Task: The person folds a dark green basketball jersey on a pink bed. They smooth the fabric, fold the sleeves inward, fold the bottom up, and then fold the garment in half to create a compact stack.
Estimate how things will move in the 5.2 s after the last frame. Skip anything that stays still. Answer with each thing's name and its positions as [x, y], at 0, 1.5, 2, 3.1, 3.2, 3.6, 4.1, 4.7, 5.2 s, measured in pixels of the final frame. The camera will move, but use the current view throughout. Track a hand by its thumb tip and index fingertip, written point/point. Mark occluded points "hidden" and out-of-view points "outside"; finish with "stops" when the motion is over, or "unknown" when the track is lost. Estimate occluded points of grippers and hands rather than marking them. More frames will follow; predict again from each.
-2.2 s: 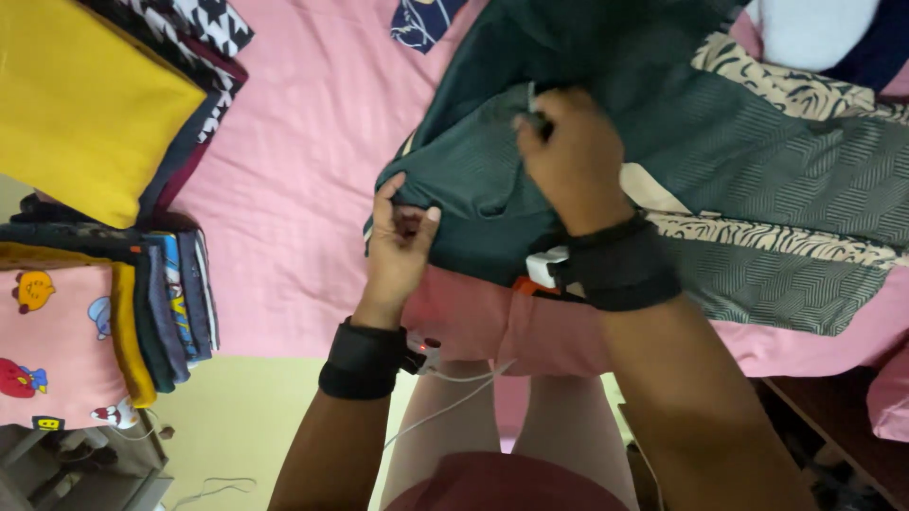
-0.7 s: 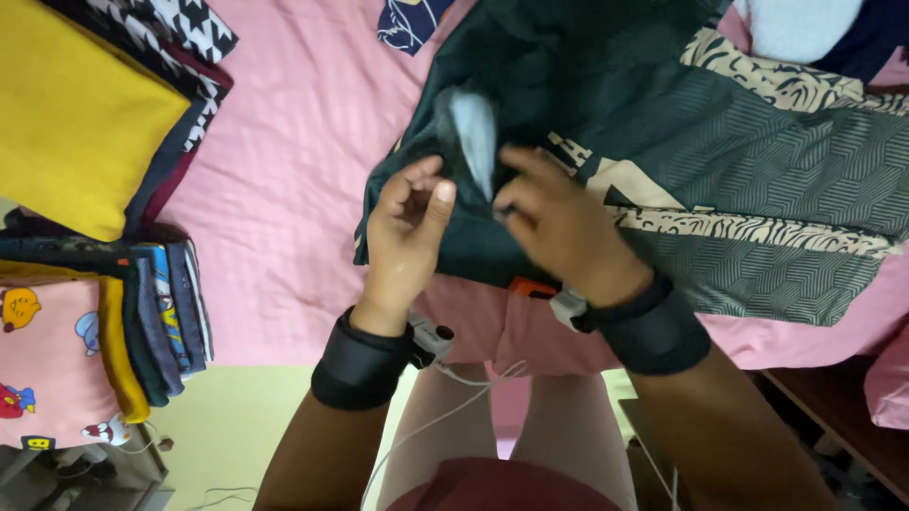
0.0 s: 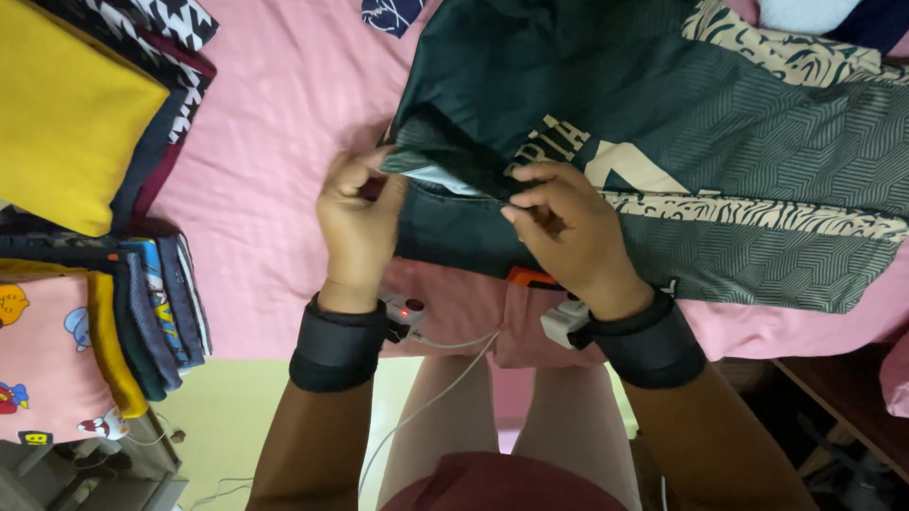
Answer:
left hand: [405, 176]/[397, 151] [382, 214]/[369, 219] [403, 253]/[393, 232] [380, 159]/[388, 175] [377, 160]/[388, 171] [413, 190]/[399, 167] [415, 193]/[393, 150] [391, 210]/[359, 126] [371, 255]/[351, 254]
right hand: [510, 219]/[519, 206] [525, 232]/[532, 211] [527, 248]/[551, 222] [542, 226]/[527, 210] [543, 226]/[526, 209] [534, 231]/[526, 206] [541, 222]/[549, 172] [534, 240]/[546, 176] [492, 276]/[486, 257]

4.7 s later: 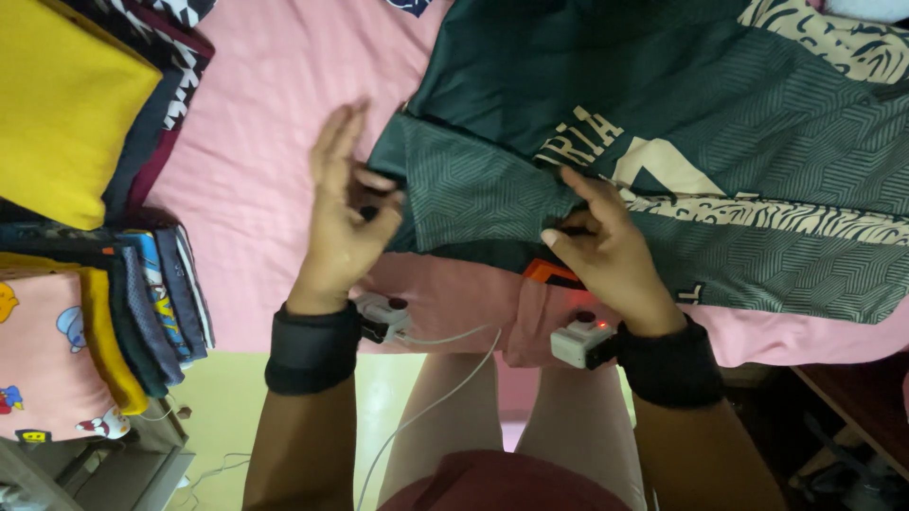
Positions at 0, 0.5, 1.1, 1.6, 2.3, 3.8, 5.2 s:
dark green basketball jersey: [660, 139] [647, 145] [642, 149] [636, 151] [628, 153] [642, 158] [638, 159]
left hand: [397, 205]/[365, 116] [375, 250]/[354, 248] [348, 255]/[339, 242] [355, 258]/[345, 251] [324, 231]/[311, 225] [468, 252]/[424, 165] [353, 253]/[338, 257]
right hand: [546, 239]/[561, 172] [501, 275]/[495, 256] [523, 293]/[518, 280] [582, 309]/[576, 286] [578, 312]/[588, 292] [518, 263]/[528, 200] [563, 301]/[568, 283]

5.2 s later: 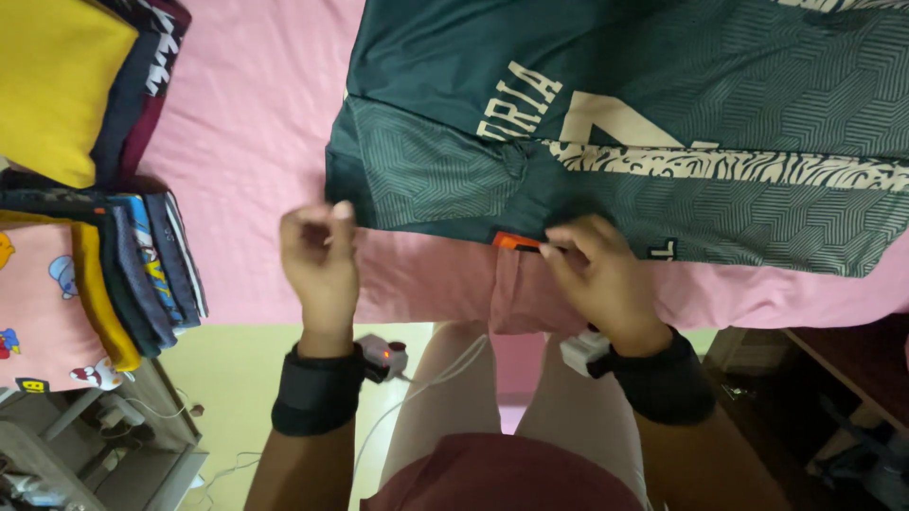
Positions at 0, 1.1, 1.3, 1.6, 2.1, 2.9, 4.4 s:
dark green basketball jersey: [614, 102] [614, 91] [615, 91] [613, 91] [618, 98] [661, 114] [685, 110]
left hand: [339, 211]/[325, 215] [375, 117]/[373, 94] [369, 120]/[364, 85] [419, 186]/[411, 136] [430, 199]/[355, 98] [618, 276]/[633, 254] [703, 279]/[716, 264]
right hand: [546, 252]/[551, 234] [520, 188]/[518, 157] [520, 192]/[522, 156] [496, 220]/[495, 184] [474, 209]/[496, 138] [712, 255]/[718, 235] [898, 239]/[903, 243]

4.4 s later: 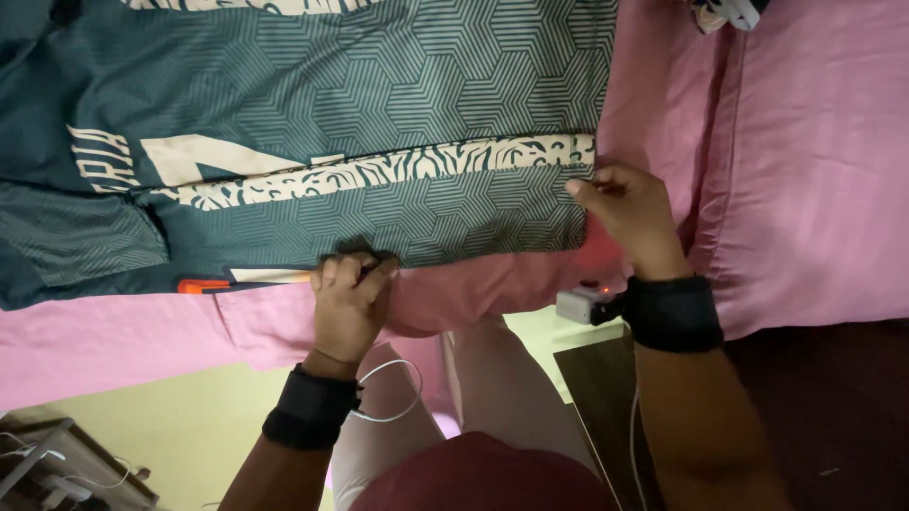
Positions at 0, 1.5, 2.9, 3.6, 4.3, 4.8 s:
dark green basketball jersey: [270, 128] [265, 138] [290, 163] [302, 159] [337, 147] [316, 151]
left hand: [390, 279]/[395, 263] [291, 223]/[290, 208] [288, 308]/[288, 311] [75, 306]/[106, 306] [196, 304]/[195, 306] [340, 269]/[301, 232]
right hand: [571, 192]/[585, 193] [578, 181]/[591, 162] [491, 283]/[492, 270] [467, 267]/[462, 276] [501, 263]/[497, 273] [542, 217]/[570, 167]

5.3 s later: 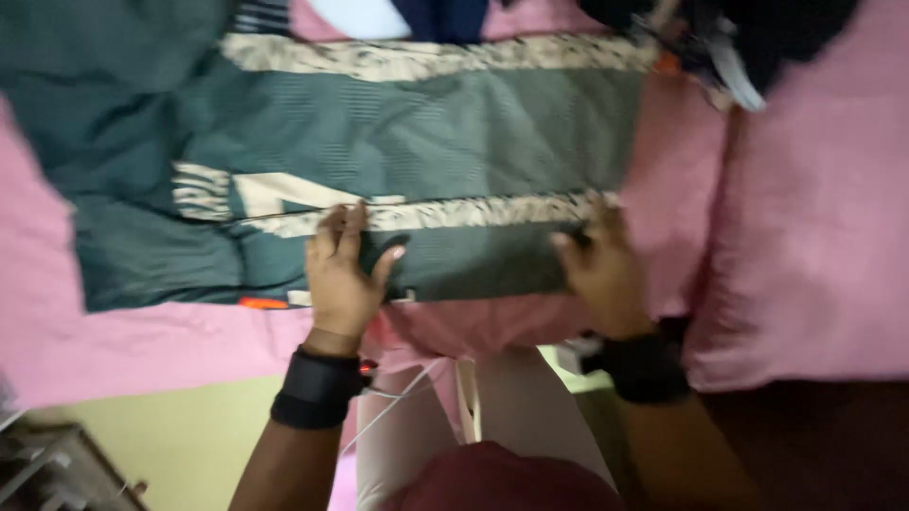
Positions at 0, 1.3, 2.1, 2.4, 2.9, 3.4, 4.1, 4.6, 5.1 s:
dark green basketball jersey: [348, 163] [352, 181] [319, 217] [316, 214] [333, 219] [377, 212] [342, 212] [326, 211] [338, 210]
left hand: [399, 248]/[360, 202] [168, 129]/[169, 112] [221, 287]/[216, 264] [224, 285]/[209, 267] [204, 222]/[133, 195] [176, 320]/[167, 313] [75, 256]/[76, 247] [16, 187]/outside [51, 247]/[71, 241]
right hand: [562, 237]/[602, 193] [658, 152]/[662, 132] [592, 254]/[584, 232] [578, 245]/[584, 227] [410, 254]/[411, 240] [283, 258]/[278, 243] [272, 233]/[264, 177] [265, 237]/[258, 171] [264, 240]/[259, 173]

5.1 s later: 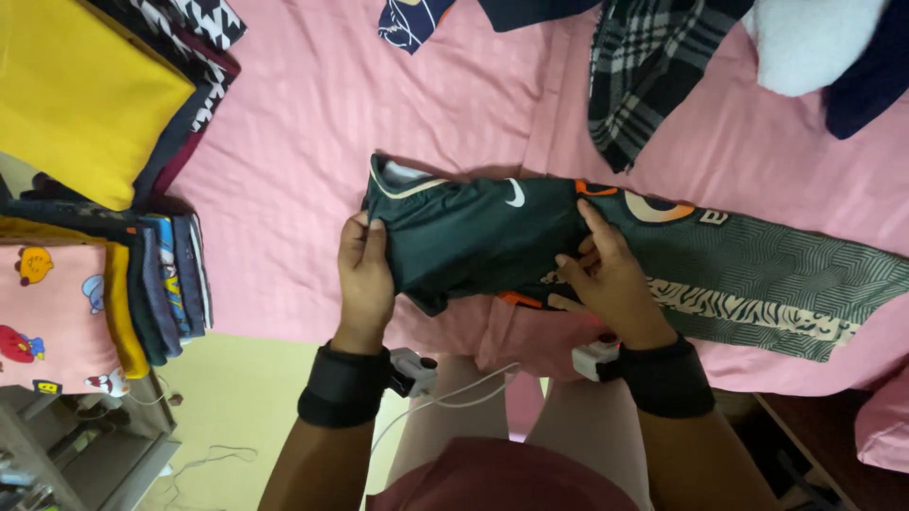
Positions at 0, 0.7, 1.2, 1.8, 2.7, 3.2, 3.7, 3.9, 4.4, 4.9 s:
dark green basketball jersey: [618, 253] [617, 246] [621, 247] [623, 237] [621, 230] [604, 231] [593, 241] [598, 254] [582, 235] [590, 242]
left hand: [376, 218]/[389, 216] [347, 143]/[369, 150] [365, 129]/[362, 157] [364, 146]/[363, 137] [378, 209]/[376, 191] [394, 292]/[398, 273] [381, 310]/[374, 297] [387, 313]/[376, 299] [389, 297]/[388, 295] [393, 344]/[386, 301]
right hand: [559, 265]/[579, 203] [559, 260]/[586, 202] [564, 260]/[590, 202] [647, 217]/[675, 170] [549, 270]/[547, 259] [460, 332]/[439, 284] [437, 327]/[427, 294] [453, 335]/[441, 316] [459, 325]/[450, 305] [487, 319]/[475, 293]

